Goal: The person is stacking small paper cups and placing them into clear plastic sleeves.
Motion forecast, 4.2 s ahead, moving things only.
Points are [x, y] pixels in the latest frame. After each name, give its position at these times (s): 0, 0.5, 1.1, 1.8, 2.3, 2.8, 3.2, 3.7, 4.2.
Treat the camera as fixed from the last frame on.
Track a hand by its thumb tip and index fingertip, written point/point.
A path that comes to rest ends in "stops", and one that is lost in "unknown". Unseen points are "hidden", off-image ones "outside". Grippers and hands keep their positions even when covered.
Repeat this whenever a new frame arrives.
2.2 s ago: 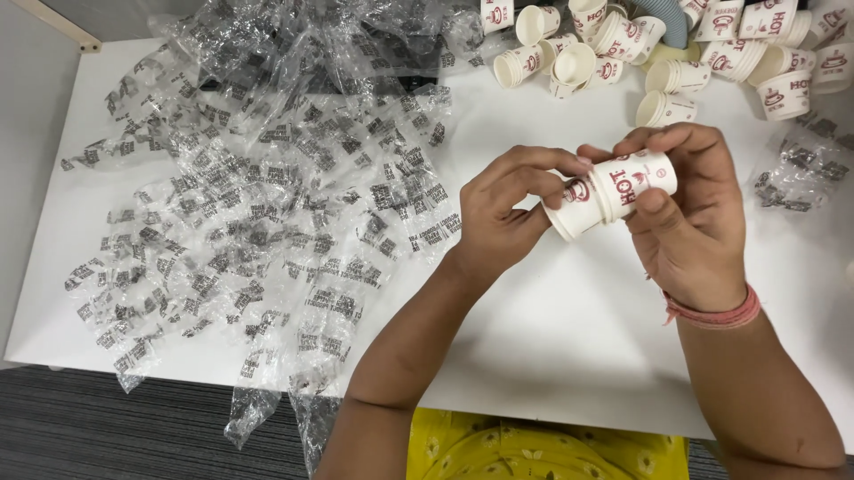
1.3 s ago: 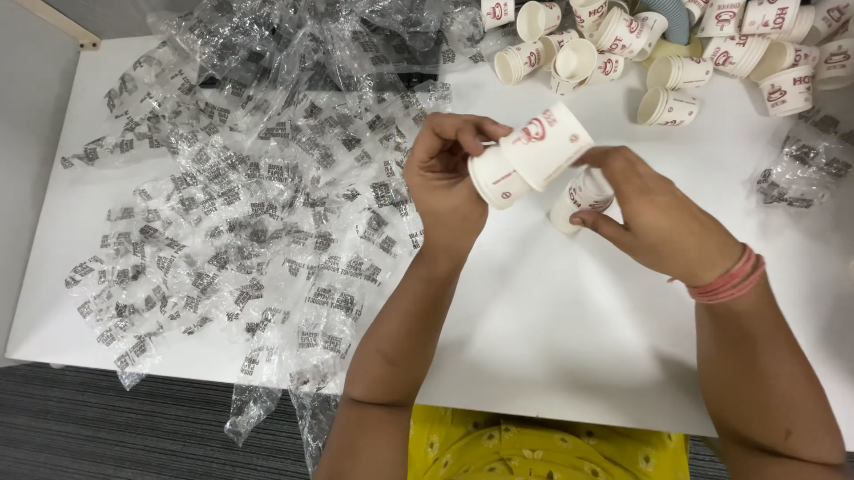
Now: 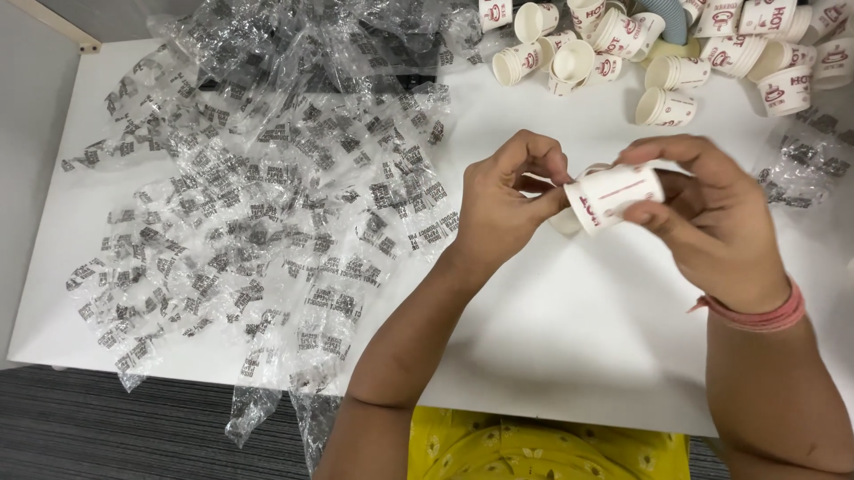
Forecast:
tall stack of paper cups: [566, 223] [566, 223] [566, 223] [589, 197] [594, 194] [582, 207] stops
few nested paper cups with red print: [614, 196] [551, 138] [621, 193] hidden hidden hidden hidden hidden hidden
short stack of paper cups with red print: [666, 108] [666, 108] [666, 108] [666, 108] [666, 108] [685, 102] [650, 155] [548, 112] [548, 103]
white paper cup with red print: hidden hidden hidden hidden hidden hidden hidden [755, 140] [598, 183]
left hand: [578, 187]/[560, 166] [529, 148]/[510, 150] [580, 195]/[578, 181] [615, 210]/[581, 129] [612, 224]/[614, 152] [608, 200]/[592, 127] [588, 187]/[580, 179] [528, 148]/[523, 135] [531, 144]/[522, 134]
right hand: [632, 205]/[634, 160] [591, 216]/[584, 146] [630, 192]/[641, 145] [600, 218]/[578, 163] [658, 155]/[682, 91] [685, 118]/[708, 88] [667, 178]/[689, 128] [762, 175]/[777, 119] [590, 204]/[598, 160]

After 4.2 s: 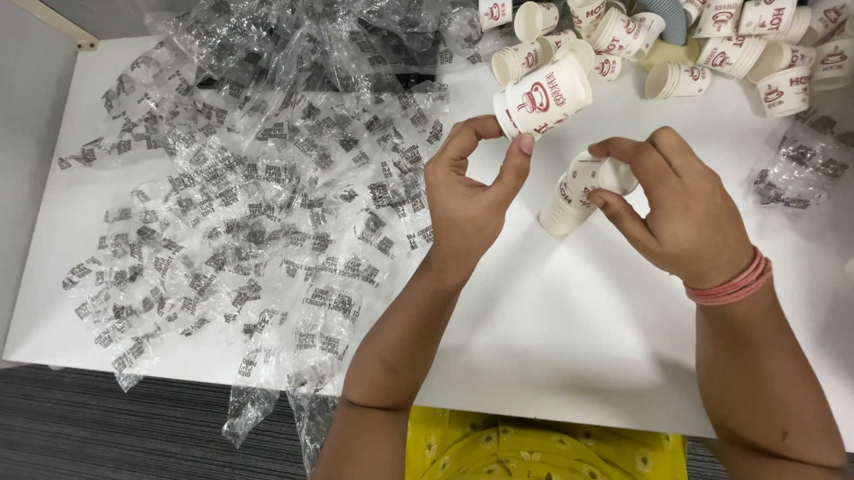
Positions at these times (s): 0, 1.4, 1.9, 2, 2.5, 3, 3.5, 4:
tall stack of paper cups: [568, 205] [561, 198] [474, 186] [477, 183] [490, 185] [581, 169] [563, 194] [564, 198]
short stack of paper cups with red print: [543, 99] [627, 168] stops
clear plastic sleeve with black print: hidden hidden hidden hidden hidden hidden [420, 142] [422, 172]
left hand: [527, 140]/[519, 130] [600, 210]/[602, 189] [527, 210]/[507, 139] [514, 202]/[504, 146] [488, 158]/[460, 116] [593, 207]/[594, 120] [406, 158]/[410, 140] [390, 140]/[358, 126]
right hand: [589, 201]/[596, 155] [607, 200]/[648, 125] [602, 187]/[608, 137] [587, 184]/[596, 129] [503, 234]/[518, 189] [531, 204]/[527, 170] [545, 241]/[534, 198] [591, 246]/[564, 169]

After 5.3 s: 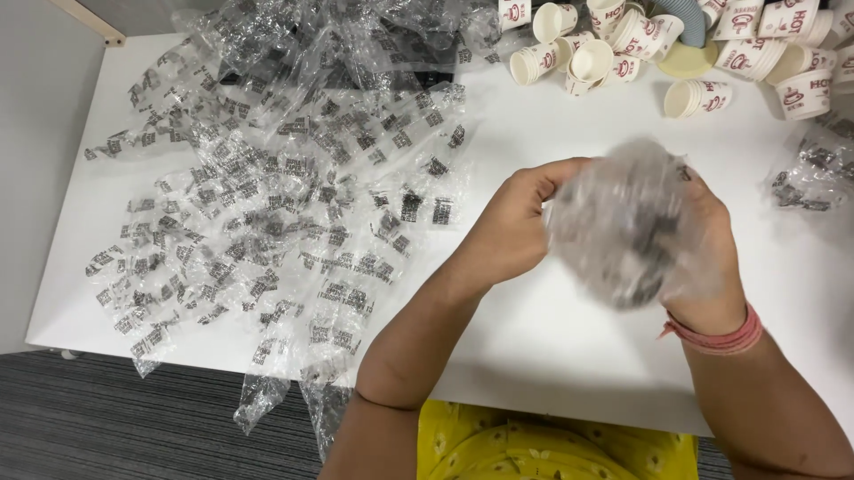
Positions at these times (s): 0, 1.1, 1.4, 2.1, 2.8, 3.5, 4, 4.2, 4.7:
tall stack of paper cups: [576, 198] [576, 198] [576, 198] [578, 194] [556, 145] [595, 133] [612, 190] [601, 199] [618, 220]
clear plastic sleeve with black print: [630, 224] [653, 118] [590, 176] [585, 184] [555, 145] [592, 136] [607, 200] [592, 212] [614, 230]
left hand: [613, 212]/[615, 189] [555, 171]/[538, 185] [550, 196]/[533, 204] [535, 237]/[545, 152] [562, 144]/[576, 145] [599, 168]/[545, 144] [579, 187]/[581, 124] [567, 189]/[584, 133] [589, 198]/[612, 160]
right hand: [625, 225]/[647, 173] [622, 198]/[617, 214] [586, 218]/[595, 227] [571, 233]/[583, 234] [571, 197]/[582, 155] [628, 164]/[638, 158] [651, 190]/[662, 191] [638, 206]/[649, 209] [632, 215]/[649, 218]

